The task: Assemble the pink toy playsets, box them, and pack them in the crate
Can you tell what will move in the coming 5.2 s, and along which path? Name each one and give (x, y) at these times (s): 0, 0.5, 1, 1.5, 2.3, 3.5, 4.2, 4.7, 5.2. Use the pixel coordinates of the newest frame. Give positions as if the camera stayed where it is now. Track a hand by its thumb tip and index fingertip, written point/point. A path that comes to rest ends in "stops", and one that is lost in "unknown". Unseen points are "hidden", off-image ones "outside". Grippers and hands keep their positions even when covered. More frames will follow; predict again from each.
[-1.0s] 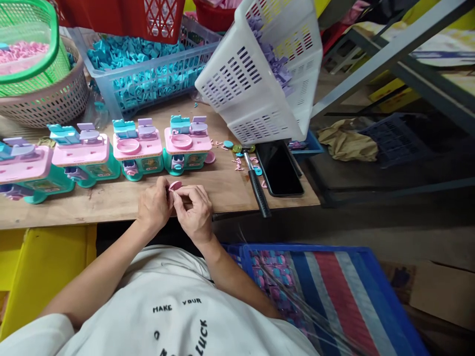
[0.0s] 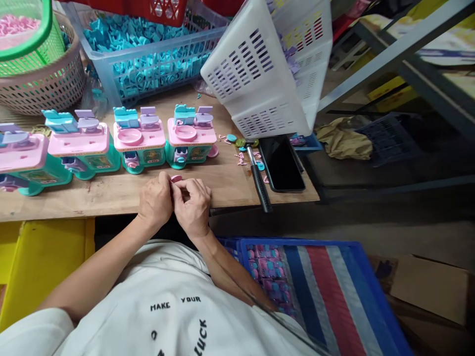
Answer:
small pink toy pan: (176, 179) (175, 181) (174, 182) (178, 185) (176, 199) (179, 183) (182, 190) stops
left hand: (169, 182)/(168, 186) (172, 184)/(176, 178) (173, 184)/(175, 185) (173, 187)/(180, 172) (179, 196)/(173, 212) (177, 186)/(176, 189) (173, 193)/(177, 197) (175, 191)/(179, 196) (172, 192)/(180, 193)
right hand: (174, 185)/(174, 193) (174, 190)/(173, 192) (172, 188)/(170, 198) (182, 191)/(181, 196) (187, 193)/(182, 193) (185, 188)/(183, 197) (189, 189)/(188, 200) (194, 181)/(184, 202) (186, 183)/(183, 201)

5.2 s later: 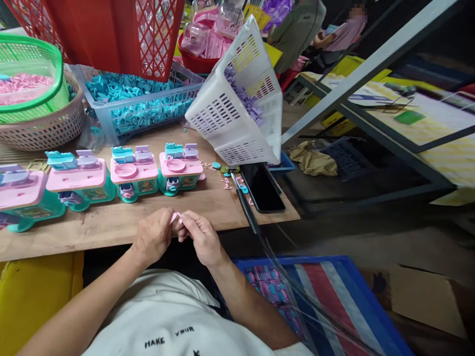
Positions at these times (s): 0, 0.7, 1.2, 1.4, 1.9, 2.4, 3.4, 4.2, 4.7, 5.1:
small pink toy pan: (175, 218) (115, 221) (124, 239) (149, 250) (178, 249) (154, 210) (171, 218) (169, 215) (168, 217) (161, 218)
left hand: (168, 221)/(175, 221) (106, 222)/(126, 220) (132, 240)/(134, 245) (156, 241)/(151, 254) (188, 250)/(176, 253) (169, 210)/(161, 210) (181, 209)/(175, 227) (175, 215)/(178, 216) (172, 217)/(176, 216) (168, 215)/(172, 209)
right hand: (180, 212)/(179, 230) (116, 231)/(112, 229) (130, 229)/(138, 234) (153, 241)/(158, 242) (182, 248)/(188, 253) (243, 178)/(233, 180) (179, 211)/(176, 213) (177, 215)/(174, 217) (172, 215)/(167, 218) (167, 227)/(162, 216)

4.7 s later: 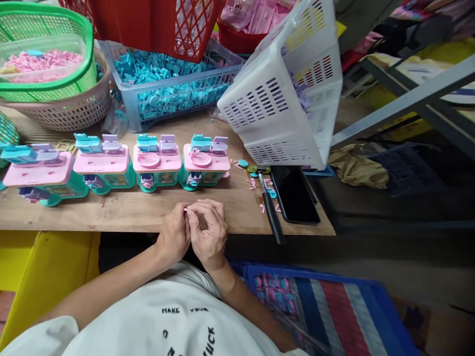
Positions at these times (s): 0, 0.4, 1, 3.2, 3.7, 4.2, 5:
small pink toy pan: (186, 211) (180, 211) hidden (92, 163) stops
small pink toy pan: (226, 175) (226, 175) (226, 175) (226, 175) hidden hidden (169, 210)
left hand: (189, 211)/(193, 211) (188, 210)/(191, 204) (78, 181)/(82, 163) (146, 200)/(157, 182) (240, 173)/(237, 168) (236, 194)/(235, 197) (182, 209)/(177, 211)
right hand: (191, 211)/(185, 212) (185, 222)/(182, 211) (119, 181)/(118, 180) (271, 178)/(260, 177) (265, 182)/(257, 174) (256, 186)/(251, 185) (182, 203)/(172, 200)

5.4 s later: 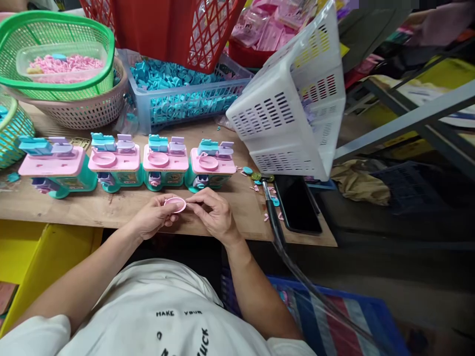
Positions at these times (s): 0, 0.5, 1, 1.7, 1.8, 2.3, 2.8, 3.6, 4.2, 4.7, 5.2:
small pink toy pan: (175, 205) (179, 204) (181, 203) (180, 202) (176, 204) (104, 208) (78, 192) (45, 171) (50, 180) (56, 189) (56, 189)
left hand: (190, 206)/(182, 208) (182, 207)/(184, 214) (180, 208)/(186, 213) (178, 207)/(180, 200) (176, 205)/(179, 198) (118, 210)/(126, 216) (9, 170)/(30, 166) (45, 175)/(52, 164) (53, 176)/(42, 168) (46, 182)/(42, 177) (9, 139)/(4, 139)
right hand: (188, 205)/(184, 204) (183, 206)/(181, 209) (185, 208)/(182, 211) (181, 208)/(178, 211) (180, 208)/(177, 210) (116, 223)/(101, 218) (36, 179)/(46, 180) (45, 185)/(54, 187) (41, 196)/(54, 193) outside outside

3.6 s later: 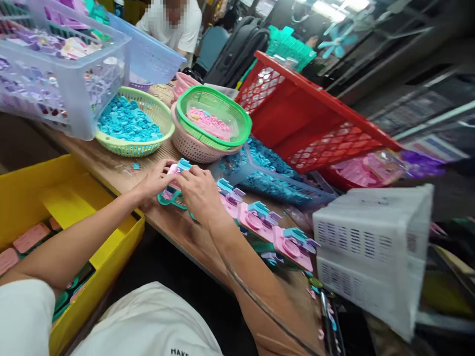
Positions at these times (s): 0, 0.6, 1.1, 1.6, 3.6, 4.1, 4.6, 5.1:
small pink toy pan: (174, 170) (174, 178) (174, 185) stops
left hand: (175, 174)/(176, 166) (175, 177)/(168, 166) (173, 180)/(166, 173) (145, 129)/(140, 126) (123, 104)/(122, 111) (128, 128)/(130, 126) (126, 106)/(127, 107) (122, 98)/(124, 98)
right hand: (175, 183)/(173, 185) (176, 191)/(174, 191) (164, 135)/(160, 142) (133, 129)/(135, 125) (141, 129)/(135, 127) (134, 132)/(136, 129) (137, 125)/(130, 119) (136, 126)/(130, 123)

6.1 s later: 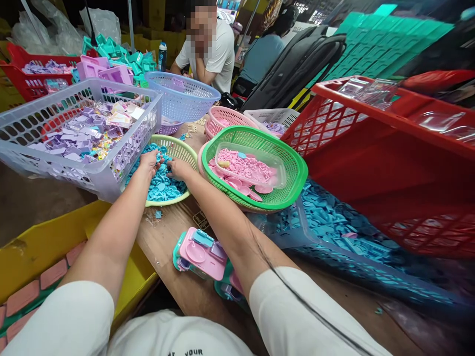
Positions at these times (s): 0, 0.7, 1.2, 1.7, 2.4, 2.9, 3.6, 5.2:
handful of small blue plastic parts: (160, 157) (161, 160) (159, 169) (161, 170) (166, 174) (166, 175) (156, 161) hidden
left hand: (159, 150)/(161, 151) (163, 157)/(163, 157) (158, 172)/(160, 168) (159, 174)/(160, 170) (163, 183)/(168, 180) (167, 183)/(166, 181) (159, 160)/(155, 158) unknown
right hand: (168, 176)/(167, 170) (170, 161)/(167, 164) (170, 169)/(170, 169) (166, 179)/(166, 174) (171, 175)/(169, 169) (170, 176)/(169, 173) (167, 171)/(167, 170) (170, 150)/(169, 160)

